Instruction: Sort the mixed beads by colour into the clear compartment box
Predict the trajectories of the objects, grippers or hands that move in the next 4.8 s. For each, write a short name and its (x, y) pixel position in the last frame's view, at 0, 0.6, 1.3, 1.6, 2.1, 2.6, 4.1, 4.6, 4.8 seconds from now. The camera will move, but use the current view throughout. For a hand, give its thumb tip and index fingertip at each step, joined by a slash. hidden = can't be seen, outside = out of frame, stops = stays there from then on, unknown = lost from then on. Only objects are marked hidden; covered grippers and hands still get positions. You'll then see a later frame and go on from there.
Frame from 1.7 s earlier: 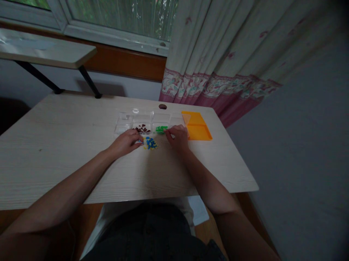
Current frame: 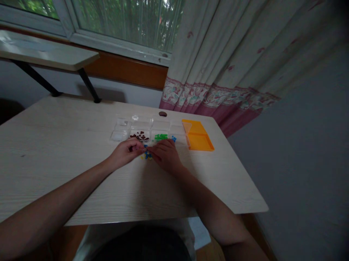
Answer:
small blue bead: (146, 148) (152, 145) (176, 136) (175, 135) hidden hidden hidden hidden hidden
left hand: (145, 150)/(143, 150) (144, 147)/(144, 148) (141, 147)/(144, 143) (140, 146)/(143, 143) (136, 147)/(137, 146) (136, 149)/(137, 149) (143, 149)/(139, 152) (145, 145)/(145, 140) (146, 147)/(146, 142)
right hand: (149, 153)/(145, 149) (155, 148)/(151, 147) (176, 136)/(175, 138) (177, 136)/(175, 136) (169, 137)/(167, 137) (167, 138)/(165, 138) (160, 144)/(158, 143) (149, 152)/(146, 148) (147, 153)/(145, 151)

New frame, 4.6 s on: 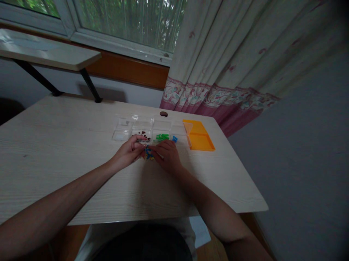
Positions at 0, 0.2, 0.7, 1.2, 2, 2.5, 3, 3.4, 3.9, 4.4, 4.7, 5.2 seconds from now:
small blue bead: (147, 148) (148, 150) (164, 141) (178, 138) hidden hidden hidden hidden hidden hidden hidden hidden
left hand: (147, 145)/(146, 140) (148, 147)/(148, 142) (145, 146)/(147, 142) (145, 148)/(147, 144) (148, 157)/(149, 153) (148, 157)/(149, 155) (150, 158)/(150, 156) (150, 157)/(147, 157) (151, 159)/(147, 156) (150, 157)/(148, 156) stops
right hand: (151, 152)/(148, 148) (149, 153)/(147, 151) (164, 141)/(163, 142) (179, 137)/(178, 138) (171, 135)/(170, 137) (170, 136)/(169, 138) (170, 136)/(169, 137) (170, 137)/(168, 138) (169, 138)/(167, 139) stops

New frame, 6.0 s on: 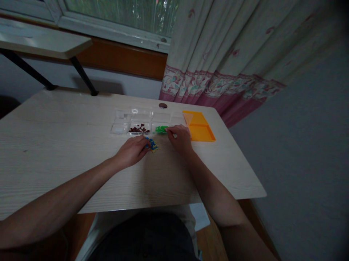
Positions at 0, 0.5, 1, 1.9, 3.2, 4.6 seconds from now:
small blue bead: hidden (148, 141) (148, 141) (148, 142) (179, 129) hidden
left hand: (149, 149)/(149, 147) (150, 148)/(149, 147) (150, 146)/(147, 148) (148, 140)/(145, 147) (145, 139)/(142, 146) (146, 147)/(145, 146)
right hand: (167, 130)/(166, 132) (167, 131)/(165, 131) (162, 134)/(161, 135) (151, 146)/(149, 145) (180, 128)/(179, 130) (178, 125)/(175, 127)

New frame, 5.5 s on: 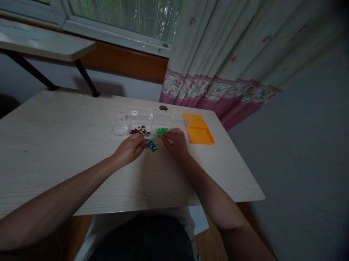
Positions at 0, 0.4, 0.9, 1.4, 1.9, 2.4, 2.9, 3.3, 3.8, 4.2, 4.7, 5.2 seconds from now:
small blue bead: (146, 141) (147, 142) (149, 145) (166, 133) (178, 131) hidden hidden hidden hidden hidden hidden hidden
right hand: (162, 136)/(161, 137) (150, 148)/(147, 145) (150, 148)/(148, 148) (166, 132)/(165, 133) (180, 129)/(179, 130) (181, 128)/(179, 129) (178, 128)/(176, 129) stops

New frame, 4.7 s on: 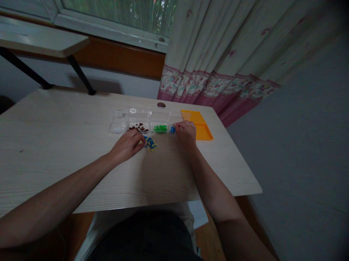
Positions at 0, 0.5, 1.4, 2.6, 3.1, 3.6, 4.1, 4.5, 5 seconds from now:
small blue bead: hidden (144, 138) (146, 137) (178, 130) (178, 130) hidden hidden hidden hidden
left hand: (145, 145)/(145, 142) (144, 141)/(143, 142) (145, 137)/(143, 143) (145, 140)/(144, 143) (144, 140)/(143, 143) (140, 139)/(145, 135) (142, 142)/(146, 138) (144, 142)/(146, 139) (146, 142)/(146, 140)
right hand: (176, 124)/(174, 126) (175, 125)/(174, 126) (148, 141)/(146, 138) (180, 129)/(180, 130) (179, 127)/(180, 131) (172, 126)/(173, 131) stops

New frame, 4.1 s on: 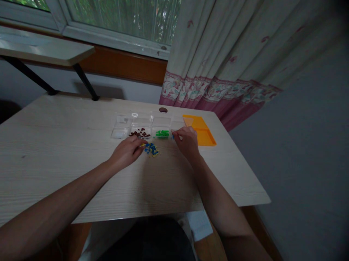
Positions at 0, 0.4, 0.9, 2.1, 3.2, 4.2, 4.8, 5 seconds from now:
small blue bead: hidden hidden (146, 146) (146, 147) (147, 145) (173, 131) (180, 136) hidden
left hand: (144, 147)/(148, 144) (146, 148)/(148, 145) (148, 148)/(148, 145) (148, 149)/(145, 147) (146, 144)/(143, 150) (142, 142)/(143, 145) stops
right hand: (172, 132)/(174, 136) (172, 132)/(173, 136) (172, 131)/(173, 136) (170, 132)/(172, 137) (150, 148)/(147, 144) (175, 130)/(175, 132) (182, 135)/(182, 137) (183, 132)/(183, 135)

